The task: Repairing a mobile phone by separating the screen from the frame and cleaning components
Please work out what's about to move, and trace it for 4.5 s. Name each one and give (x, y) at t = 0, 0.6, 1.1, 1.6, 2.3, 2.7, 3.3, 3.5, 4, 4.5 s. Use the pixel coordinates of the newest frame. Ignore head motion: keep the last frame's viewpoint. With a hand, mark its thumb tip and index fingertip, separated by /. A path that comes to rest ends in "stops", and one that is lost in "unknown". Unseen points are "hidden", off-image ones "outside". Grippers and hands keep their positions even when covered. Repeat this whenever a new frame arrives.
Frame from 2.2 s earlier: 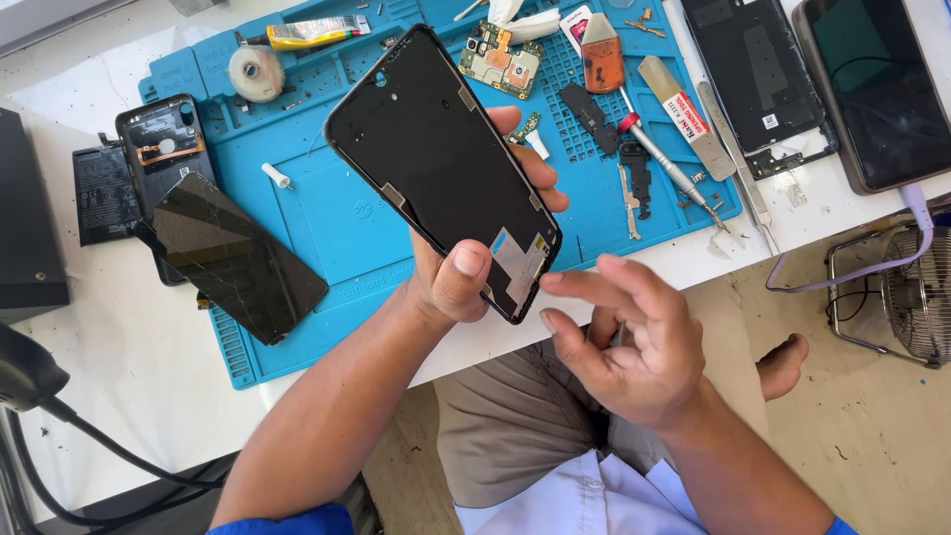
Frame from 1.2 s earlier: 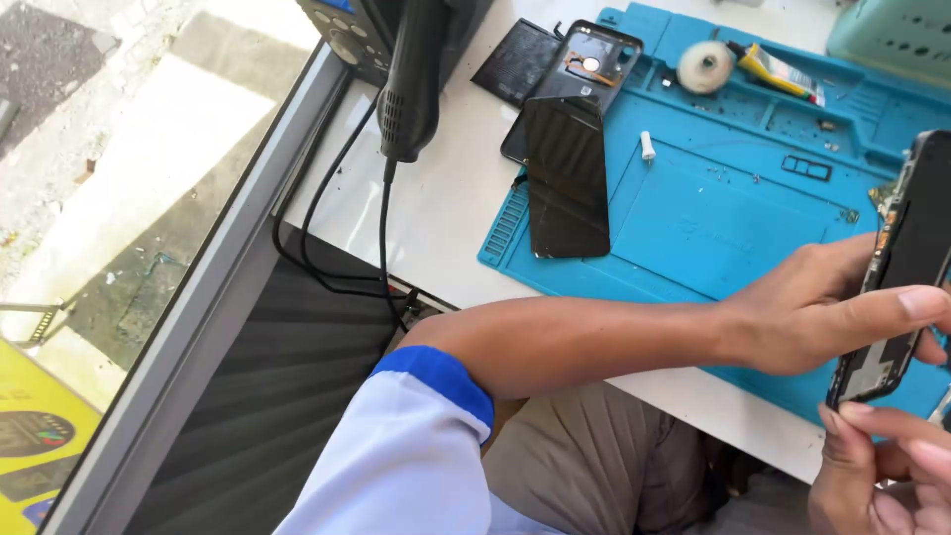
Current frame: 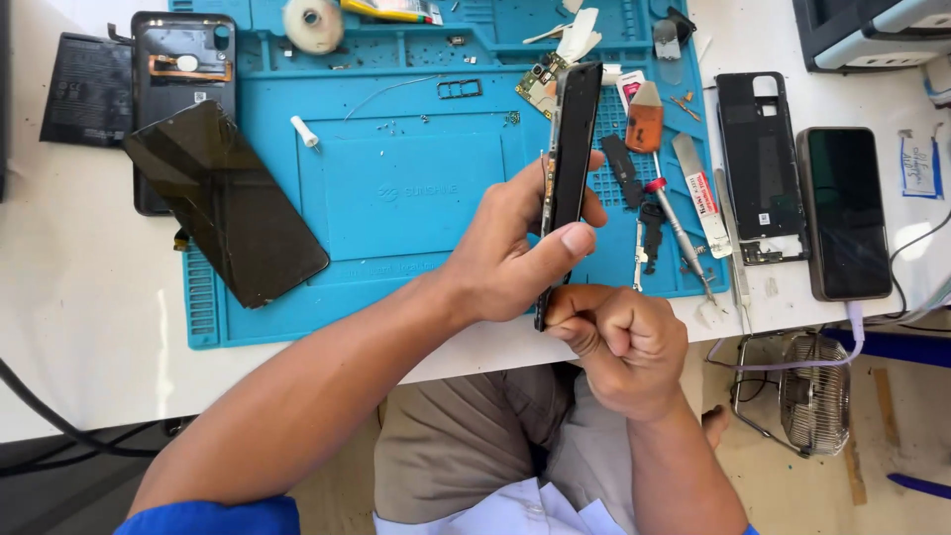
black phone mid-frame: (566, 190) (552, 180) (548, 176) (548, 175) (536, 170) (539, 183) (593, 248) (609, 267) (599, 291) (632, 292)
left hand: (585, 228)/(600, 170) (579, 221)/(599, 158) (569, 213)/(600, 156) (570, 215)/(598, 154) (557, 211)/(587, 145) (561, 221)/(595, 162) (570, 244)/(649, 274) (591, 270)/(652, 298) (622, 307)/(645, 325) (631, 324)/(632, 350)
right hand: (564, 320)/(620, 344) (591, 311)/(642, 340) (620, 295)/(654, 312) (599, 297)/(635, 315) (624, 293)/(658, 285) (684, 285)/(704, 285) (738, 306)/(738, 287) (733, 278)/(723, 257) (713, 257)/(703, 274) (724, 272)/(703, 284)

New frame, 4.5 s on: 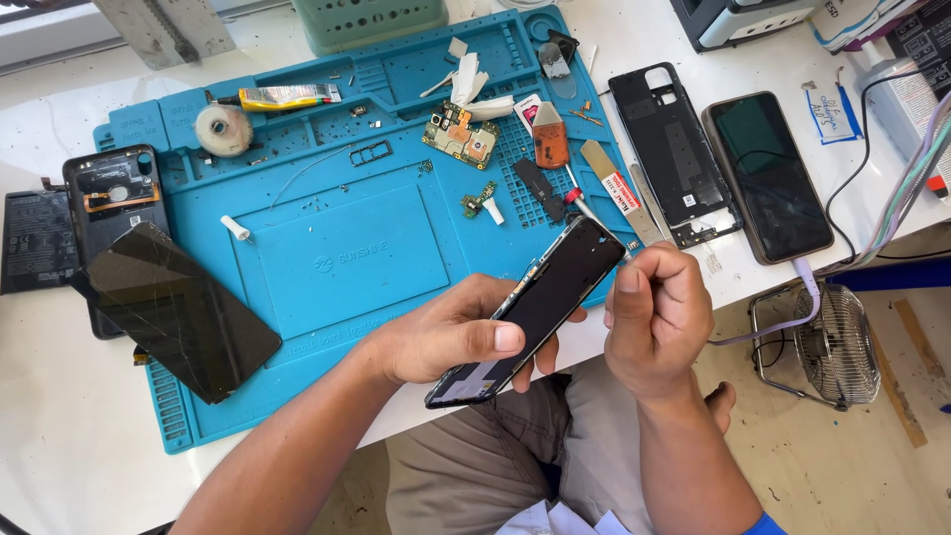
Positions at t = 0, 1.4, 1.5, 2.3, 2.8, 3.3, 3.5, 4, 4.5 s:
black phone mid-frame: (530, 315) (528, 303) (525, 300) (509, 271) (489, 252) (440, 219) (458, 229) (457, 229) (450, 225)
left hand: (525, 349)/(550, 367) (517, 326)/(546, 346) (515, 326)/(546, 341) (497, 289)/(558, 262) (469, 271)/(543, 229) (420, 228)/(500, 184) (439, 239)/(510, 194) (439, 239)/(508, 194) (426, 230)/(505, 192)
right hand: (637, 268)/(626, 282) (667, 295)/(662, 292) (662, 300)/(658, 297) (653, 309)/(660, 306) (645, 311)/(652, 309) (637, 312)/(640, 311) (635, 303)/(638, 303) (609, 306)/(585, 304) (547, 321)/(540, 314)

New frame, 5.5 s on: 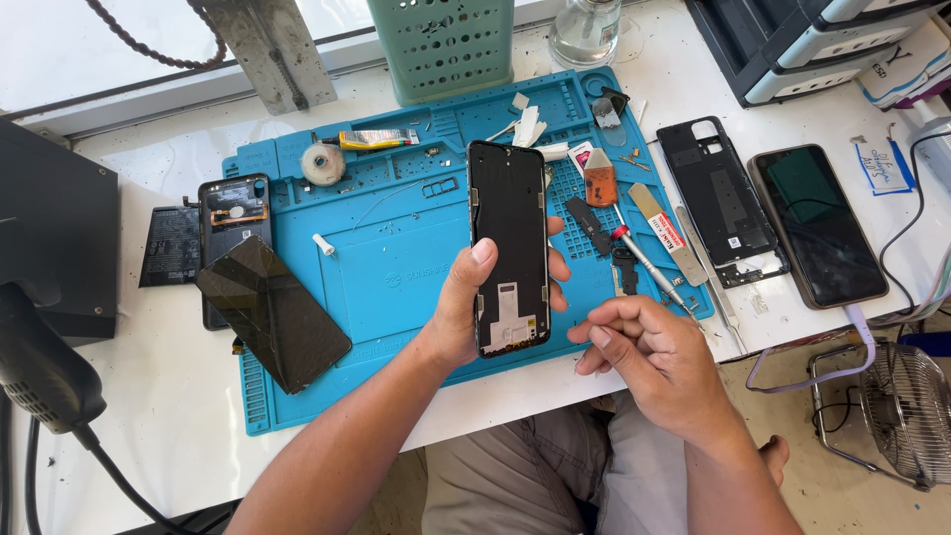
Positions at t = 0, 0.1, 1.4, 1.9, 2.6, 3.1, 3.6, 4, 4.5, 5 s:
black phone mid-frame: (508, 248) (509, 248) (510, 250) (513, 250) (513, 249) (520, 254) (535, 253) (515, 243) (546, 297) (508, 334)
metal tweezers: (710, 279) (710, 279) (710, 279) (710, 279) (710, 279) (710, 279) (710, 279) (710, 279) (713, 279) (738, 330)
left hand: (486, 244)/(559, 227) (486, 245)/(559, 227) (493, 250)/(561, 226) (495, 248)/(562, 227) (496, 249)/(563, 227) (492, 259)/(573, 233) (515, 264)/(578, 235) (539, 285)/(546, 216) (591, 350)/(558, 253) (552, 372)/(528, 286)
right hand: (595, 333)/(588, 323) (594, 334)/(584, 323) (585, 332)/(604, 341) (588, 330)/(608, 345) (586, 337)/(606, 351) (685, 458)/(715, 479) (897, 395)/(922, 372) outside (735, 322)/(745, 298) (748, 345)/(746, 313)

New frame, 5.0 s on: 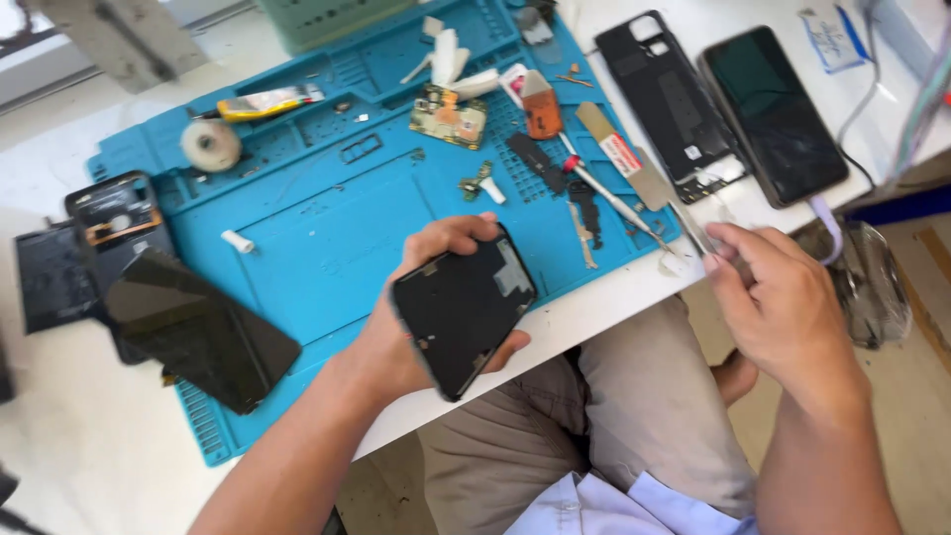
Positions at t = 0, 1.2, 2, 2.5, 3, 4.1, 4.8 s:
black phone mid-frame: (462, 308) (447, 304) (464, 280) (460, 282) (457, 282) (456, 286) (462, 311)
metal tweezers: (704, 247) (783, 271) (806, 311) (782, 305) (773, 304) (772, 302) (886, 327)
left hand: (518, 339)/(474, 249) (518, 337)/(463, 245) (510, 332)/(452, 239) (501, 341)/(449, 237) (503, 344)/(455, 239) (510, 343)/(451, 244) (523, 344)/(476, 246)
right hand: (717, 261)/(711, 227) (757, 307)/(743, 313) (751, 286)/(758, 285) (728, 287)/(733, 285) (722, 286)/(727, 284) (719, 285)/(724, 284) (862, 316)/(862, 301)

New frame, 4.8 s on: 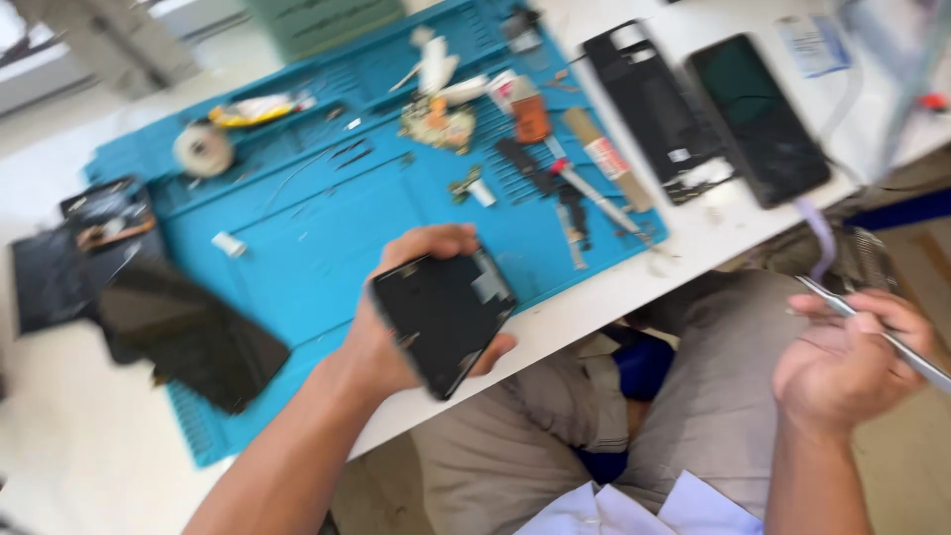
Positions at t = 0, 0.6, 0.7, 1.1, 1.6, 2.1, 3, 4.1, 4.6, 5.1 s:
black phone mid-frame: (441, 318) (436, 332) (438, 334) (445, 334) (439, 327) (426, 311) (435, 329) (430, 314) (423, 306) (422, 310)
metal tweezers: (880, 334) (625, 346) (618, 350) (620, 353) (603, 371) (584, 365) (609, 361) (585, 365) (587, 350) (585, 360)
left hand: (505, 351)/(456, 252) (496, 354)/(455, 258) (499, 358)/(460, 262) (511, 360)/(466, 266) (506, 350)/(457, 259) (504, 336)/(442, 251) (509, 357)/(456, 268) (504, 340)/(445, 253) (494, 331)/(442, 244) (495, 334)/(441, 245)
right hand: (854, 323)/(855, 308) (559, 323)/(576, 320) (555, 326)/(574, 323) (552, 329)/(569, 328) (547, 339)/(557, 336) (538, 332)/(544, 329) (550, 336)/(559, 330) (534, 328)/(545, 325) stops

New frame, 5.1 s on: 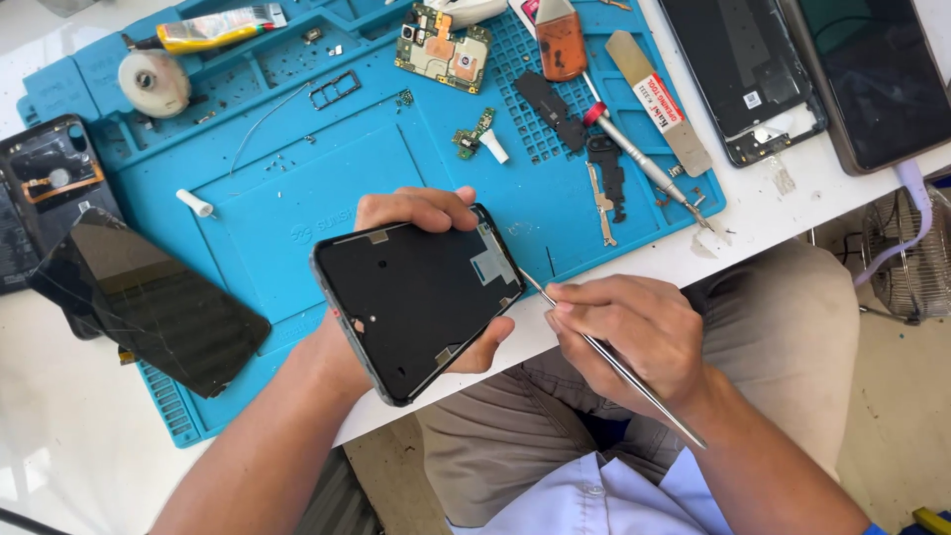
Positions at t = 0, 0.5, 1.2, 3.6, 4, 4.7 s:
black phone mid-frame: (416, 303) (417, 304) (417, 305) (393, 245) (392, 246) (402, 253)
metal tweezers: (612, 357) (613, 359) (598, 365) (617, 342) (626, 345) (627, 328)
left hand: (506, 334)/(441, 220) (507, 338)/(446, 224) (508, 338)/(447, 225) (351, 258)/(384, 216) (354, 252)/(387, 226) (366, 261)/(397, 235)
right hand: (551, 312)/(560, 309) (553, 317)/(565, 317) (541, 308)/(552, 312) (573, 300)/(581, 284) (582, 308)/(587, 298) (584, 292)/(590, 277)

